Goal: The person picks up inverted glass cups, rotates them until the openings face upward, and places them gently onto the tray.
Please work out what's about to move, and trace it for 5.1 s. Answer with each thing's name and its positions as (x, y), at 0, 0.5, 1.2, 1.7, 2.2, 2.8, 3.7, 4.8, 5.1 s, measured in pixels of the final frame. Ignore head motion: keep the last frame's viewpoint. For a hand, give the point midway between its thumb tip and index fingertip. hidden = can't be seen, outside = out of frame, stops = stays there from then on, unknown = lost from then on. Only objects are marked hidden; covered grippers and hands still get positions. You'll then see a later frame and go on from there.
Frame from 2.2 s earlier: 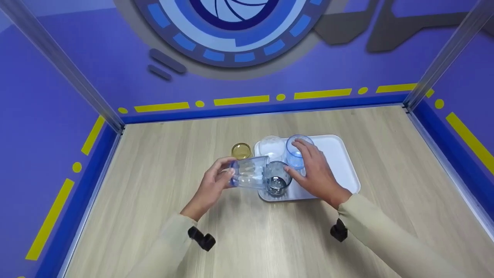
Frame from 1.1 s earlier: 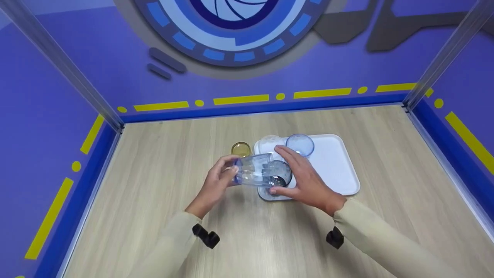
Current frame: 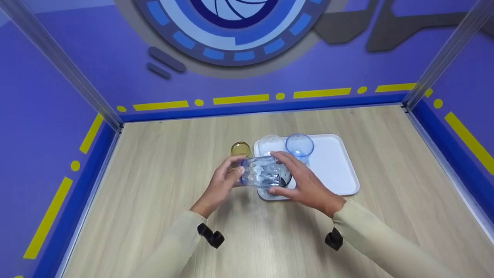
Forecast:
light blue glass cup: (260, 171) (263, 170) (270, 163) (281, 159) (291, 159) (297, 159) (305, 160) (311, 163) (311, 165)
left hand: (247, 165) (249, 162) (246, 162) (245, 161) (245, 160) (245, 158) stops
right hand: (272, 175) (275, 174) (284, 166) (292, 162) (301, 161) (306, 161) (312, 162) (317, 163) (316, 165)

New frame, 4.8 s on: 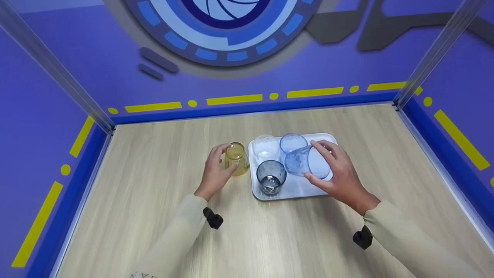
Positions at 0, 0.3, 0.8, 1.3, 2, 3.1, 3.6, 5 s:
light blue glass cup: (306, 162) (306, 164) (305, 165) (306, 166) (305, 168) (301, 174) stops
yellow glass cup: (236, 158) (236, 158) (236, 158) (236, 158) (237, 158) (236, 159) (236, 159) (238, 147)
left hand: (238, 156) (238, 156) (239, 156) (240, 155) (240, 154) (241, 155) (240, 154) (239, 142)
right hand: (311, 162) (310, 164) (308, 164) (309, 165) (303, 168) (297, 171) stops

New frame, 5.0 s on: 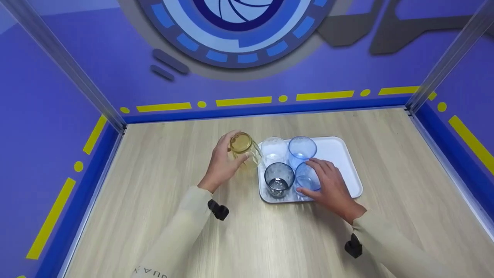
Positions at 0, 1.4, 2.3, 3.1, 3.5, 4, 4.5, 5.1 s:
yellow glass cup: (246, 149) (256, 148) (269, 151) (280, 155) (281, 155) (283, 153) (298, 148) (317, 145)
left hand: (248, 144) (254, 142) (261, 145) (266, 148) (267, 148) (266, 146) (267, 147) (268, 152)
right hand: (304, 179) (303, 172) (294, 164) (294, 162) (294, 161) (296, 159) (313, 154) (329, 150)

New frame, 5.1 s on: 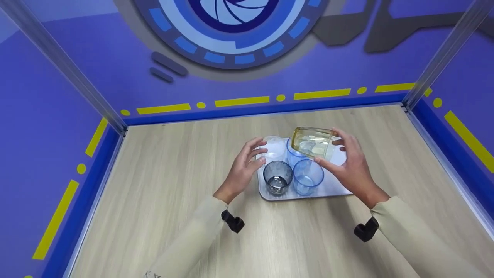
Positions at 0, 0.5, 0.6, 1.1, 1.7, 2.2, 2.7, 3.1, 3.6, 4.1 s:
yellow glass cup: (313, 143) (327, 143) (331, 144) (337, 149) (334, 153) (334, 155) (330, 157) stops
right hand: (326, 147) (335, 145) (337, 145) (340, 149) (335, 150) (333, 152) (331, 155) stops

